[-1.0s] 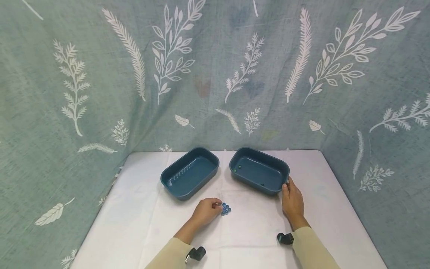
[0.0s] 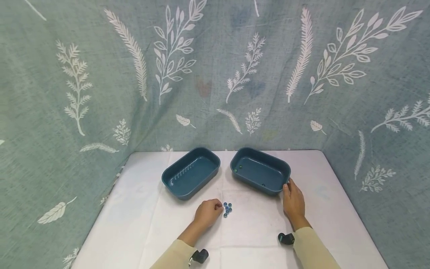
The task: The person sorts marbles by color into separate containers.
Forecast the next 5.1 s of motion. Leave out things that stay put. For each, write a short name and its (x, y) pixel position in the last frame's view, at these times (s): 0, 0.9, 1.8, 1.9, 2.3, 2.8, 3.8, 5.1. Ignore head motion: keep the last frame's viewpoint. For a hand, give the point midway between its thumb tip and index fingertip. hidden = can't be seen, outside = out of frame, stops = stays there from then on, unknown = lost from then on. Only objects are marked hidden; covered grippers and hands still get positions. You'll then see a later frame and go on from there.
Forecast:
blue glass marble: (221, 207) (209, 189) (191, 160) (191, 159) (193, 160) (192, 166) (190, 169) hidden
left hand: (214, 207) (201, 188) (183, 159) (183, 158) (185, 160) (185, 166) (183, 171) (195, 167)

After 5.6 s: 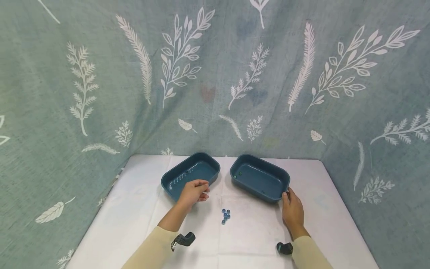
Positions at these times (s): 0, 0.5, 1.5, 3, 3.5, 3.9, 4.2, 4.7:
blue glass marble: (224, 211) (224, 211) (224, 211) (222, 208) (216, 203) (210, 196) (205, 189) (200, 183)
left hand: (201, 184) (204, 197) (214, 207) (214, 207) (209, 201) (202, 196) (197, 189) (193, 184)

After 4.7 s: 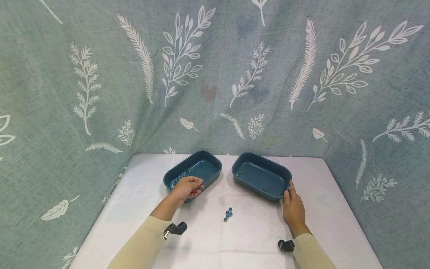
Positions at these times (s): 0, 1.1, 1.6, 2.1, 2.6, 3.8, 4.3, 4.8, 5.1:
blue glass marble: (202, 182) (197, 168) (197, 169) (193, 172) (190, 172) hidden (189, 172) stops
left hand: (195, 182) (190, 168) (190, 169) (187, 173) (185, 175) (193, 168) (207, 182) (211, 198) (215, 207)

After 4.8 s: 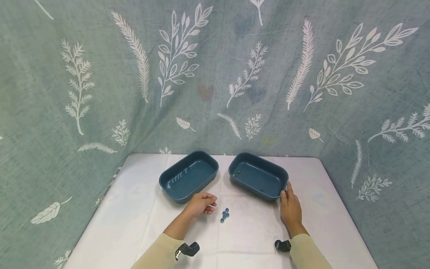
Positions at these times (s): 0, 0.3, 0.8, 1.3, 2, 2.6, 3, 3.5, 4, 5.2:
blue glass marble: (222, 220) (222, 220) (222, 220) (223, 220) (222, 220) (211, 200) (206, 192) (198, 180) (190, 175) (191, 171)
left hand: (208, 199) (212, 208) (214, 217) (216, 220) (214, 218) (203, 199) (198, 192) (190, 180) (183, 175) (184, 172)

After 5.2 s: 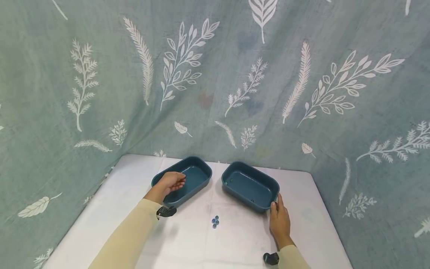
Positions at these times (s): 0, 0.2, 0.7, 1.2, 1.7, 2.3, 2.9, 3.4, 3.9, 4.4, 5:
blue glass marble: (185, 176) (184, 177) (181, 180) (180, 179) hidden hidden (173, 180) stops
left hand: (177, 176) (177, 178) (174, 181) (173, 180) (173, 181) (179, 176) (193, 195) (198, 212) (202, 216) (206, 217) (206, 219)

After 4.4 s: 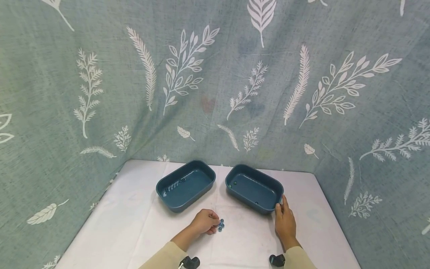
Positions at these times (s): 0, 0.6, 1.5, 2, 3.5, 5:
blue glass marble: (219, 223) (219, 224) (220, 227) (219, 231) (201, 207) (189, 182)
left hand: (211, 220) (211, 222) (213, 228) (213, 233) (194, 207) (182, 181)

